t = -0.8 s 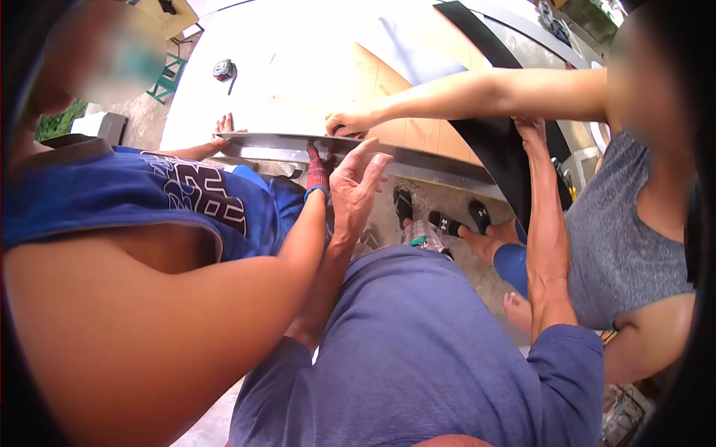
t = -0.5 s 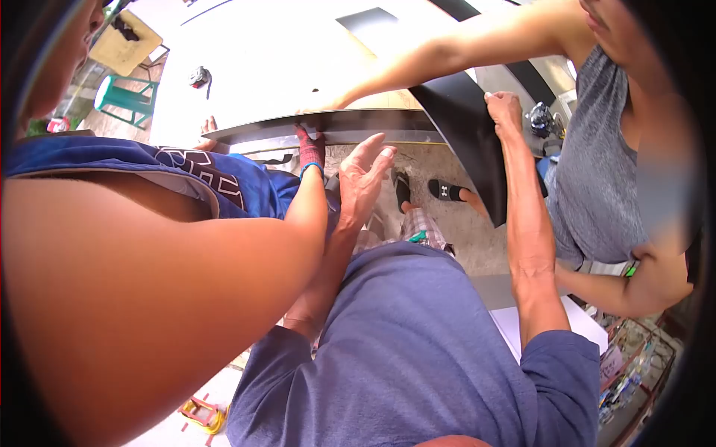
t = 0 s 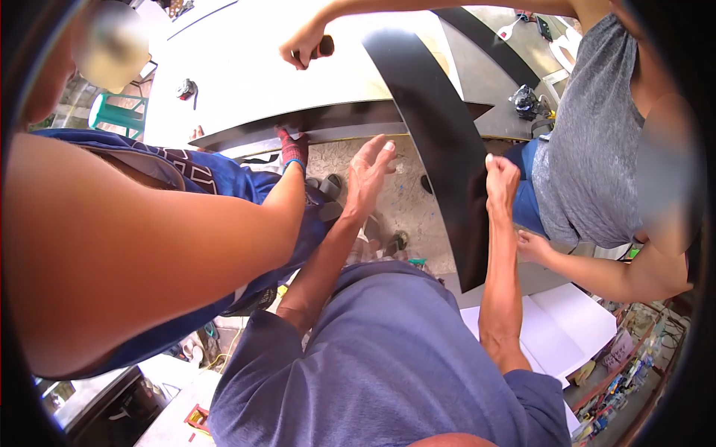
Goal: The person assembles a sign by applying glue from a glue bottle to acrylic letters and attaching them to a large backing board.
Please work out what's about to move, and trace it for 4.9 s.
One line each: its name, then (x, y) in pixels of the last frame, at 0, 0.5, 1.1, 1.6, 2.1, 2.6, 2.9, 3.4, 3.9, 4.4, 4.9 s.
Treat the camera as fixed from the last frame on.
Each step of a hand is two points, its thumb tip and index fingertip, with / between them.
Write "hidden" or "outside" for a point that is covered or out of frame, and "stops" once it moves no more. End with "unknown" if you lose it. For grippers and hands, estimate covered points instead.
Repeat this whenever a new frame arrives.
rectangular acrylic panel, glossy black with gray back: (439, 140) (435, 157) (547, 186) (542, 220) (546, 261) (531, 260) (509, 273) (479, 282) (502, 274) (509, 264) (520, 270)
left hand: (389, 145)/(383, 136) (435, 151)/(432, 141) (460, 231)/(476, 207) (486, 236)/(490, 148) (550, 241)/(558, 219) (525, 261)/(526, 246) (510, 280)/(514, 266) (494, 291)/(494, 272) (476, 270)/(471, 259) (491, 265)/(480, 256) (501, 268)/(497, 255)
right hand: (489, 155)/(489, 162) (484, 235)/(480, 234) (553, 233)/(597, 191) (539, 236)/(565, 208) (572, 256)/(578, 240) (543, 264)/(557, 256) (521, 275)/(536, 270) (511, 282)/(522, 284) (541, 286)/(551, 280) (547, 262)/(557, 259) (546, 268)/(559, 255)

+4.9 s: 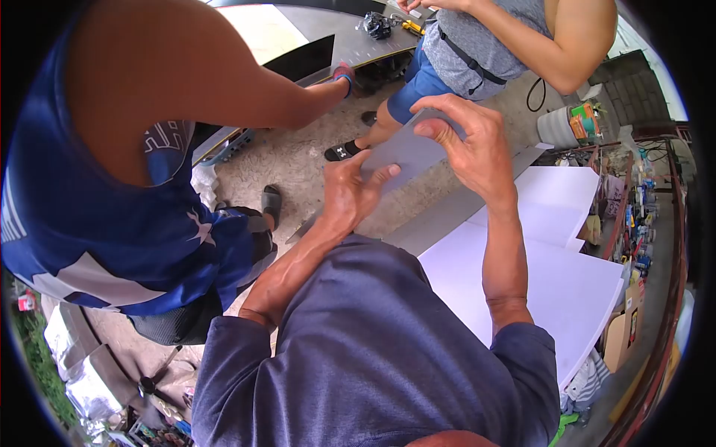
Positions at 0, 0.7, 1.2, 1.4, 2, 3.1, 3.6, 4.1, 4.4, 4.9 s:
rectangular acrylic panel, glossy black with gray back: (405, 154) (418, 170) (443, 153) (427, 154) (336, 214) (382, 120) (426, 29) outside stops
left hand: (394, 168)/(385, 159) (403, 177)/(393, 167) (397, 168)/(388, 159) (397, 168)/(389, 158) (374, 168)/(363, 161) (367, 147)/(363, 134) (414, 93)/(405, 66) (398, 120)/(398, 110) (367, 129)/(369, 128) (356, 145)/(352, 145)
right hand: (415, 129)/(421, 108) (441, 134)/(446, 112) (464, 131)/(463, 123) (452, 130)/(455, 114) (388, 120)/(386, 113) (432, 173)/(438, 142) (442, 196)/(434, 176) (407, 205)/(403, 200) (403, 216)/(401, 215) (464, 189)/(440, 183)

